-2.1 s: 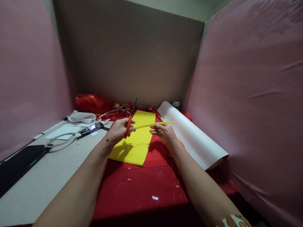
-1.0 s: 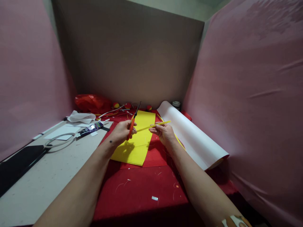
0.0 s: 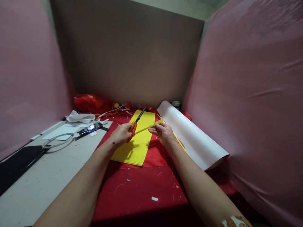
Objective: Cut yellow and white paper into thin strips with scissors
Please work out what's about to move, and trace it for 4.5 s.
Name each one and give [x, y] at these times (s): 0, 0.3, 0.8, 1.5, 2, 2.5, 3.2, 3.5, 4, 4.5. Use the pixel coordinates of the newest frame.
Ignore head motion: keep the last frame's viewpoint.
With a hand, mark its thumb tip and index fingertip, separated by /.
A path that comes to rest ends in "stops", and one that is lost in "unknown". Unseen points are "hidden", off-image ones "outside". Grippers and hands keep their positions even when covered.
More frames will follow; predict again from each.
thin yellow paper strip: [151, 126] [152, 126] [154, 125] [157, 124] [156, 120] [152, 126] [153, 127] [153, 127] [157, 124] [155, 124]
right hand: [155, 124]/[158, 124] [156, 124]/[158, 124] [162, 120]/[163, 120] [172, 118]/[172, 116] [174, 117]/[173, 116] [147, 131]/[147, 129] [148, 130]/[148, 128] [148, 130]/[149, 129] [160, 120]/[158, 120] [164, 119]/[162, 118]

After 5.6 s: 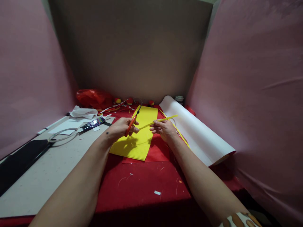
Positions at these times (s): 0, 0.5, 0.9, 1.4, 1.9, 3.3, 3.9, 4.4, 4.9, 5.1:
red and yellow handled scissors: [136, 116] [137, 116] [138, 121] [139, 126] [141, 127] [141, 128] [141, 128] [143, 129] stops
right hand: [154, 122]/[154, 123] [151, 123]/[153, 123] [153, 123]/[153, 123] [155, 122]/[156, 121] [155, 122]/[154, 121] [155, 123]/[155, 121] [156, 124]/[160, 119] [155, 124]/[158, 119] [155, 124]/[158, 119] [154, 125]/[156, 120]

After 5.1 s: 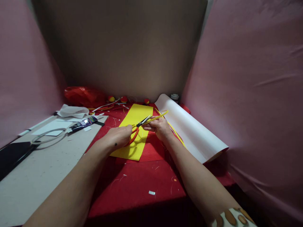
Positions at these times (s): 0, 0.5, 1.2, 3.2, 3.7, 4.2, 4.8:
red and yellow handled scissors: [137, 126] [139, 127] [137, 128] [141, 129] hidden hidden [137, 115]
right hand: [149, 123]/[150, 119] [148, 124]/[146, 120] [148, 124]/[144, 121] [145, 128]/[144, 123] [145, 128]/[145, 123] [144, 129]/[145, 124] [145, 123]/[146, 122]

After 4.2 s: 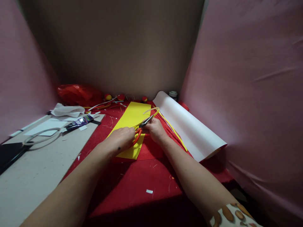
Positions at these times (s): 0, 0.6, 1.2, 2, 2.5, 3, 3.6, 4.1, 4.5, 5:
red and yellow handled scissors: hidden [134, 113] [126, 113] [117, 112] [115, 112] [112, 112] [108, 112] [111, 111] [119, 114] [123, 114]
thin yellow paper strip: [153, 116] [148, 117] [154, 114] [151, 113] [148, 115] [150, 113] [155, 108] [173, 94] [180, 92] [177, 114]
right hand: [142, 127]/[142, 122] [142, 121]/[143, 120] [160, 109]/[159, 109] [163, 109]/[161, 109] [162, 110]/[160, 109] [163, 110]/[162, 108] [173, 104]/[172, 102] [185, 92]/[183, 91] [189, 94]/[189, 93] [175, 113]/[174, 109]

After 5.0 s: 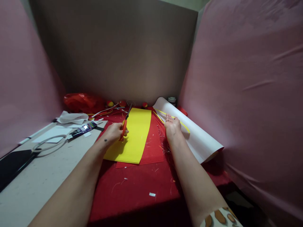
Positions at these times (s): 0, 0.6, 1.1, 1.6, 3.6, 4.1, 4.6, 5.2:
red and yellow handled scissors: [126, 120] [118, 121] [119, 123] [120, 124] hidden outside outside outside
thin yellow paper strip: [176, 119] [172, 130] stops
yellow corrugated paper sheet: [133, 134] [133, 134] [133, 134] [134, 141] [131, 165] [131, 165] [130, 166] [128, 169]
left hand: [130, 133]/[127, 132] [115, 133]/[115, 132] unknown
right hand: [174, 118]/[174, 114] [156, 134]/[156, 131] [151, 149]/[149, 148] [136, 168]/[130, 174] [137, 222]/outside [137, 223]/outside outside outside

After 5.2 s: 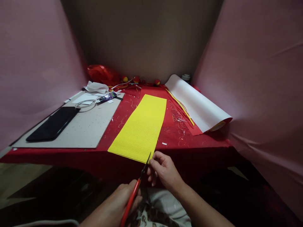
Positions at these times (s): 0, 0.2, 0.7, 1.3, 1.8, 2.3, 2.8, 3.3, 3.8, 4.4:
red and yellow handled scissors: [141, 178] [141, 180] [144, 180] [144, 182] [145, 182] [145, 184] [144, 185] [144, 185] [145, 184] [146, 183]
yellow corrugated paper sheet: [144, 125] [145, 126] [143, 129] [144, 131] [142, 132] [141, 134] [142, 135] [143, 135] [144, 134] [146, 135]
left hand: [148, 194]/[141, 201] [145, 194]/[139, 205] [145, 183]/[140, 201] [146, 193]/[141, 200] [148, 196]/[142, 200] [147, 195]/[143, 204] [144, 196]/[143, 198] [141, 200]/[141, 200] [141, 193]/[142, 196] [142, 192]/[141, 195]
right hand: [148, 158]/[151, 163] [152, 155]/[153, 160] [152, 158]/[153, 164] [154, 158]/[154, 164] [153, 160]/[154, 166] [154, 159]/[154, 166] [154, 161]/[154, 168] [157, 156]/[156, 164] [158, 157]/[158, 164] [159, 156]/[159, 163]

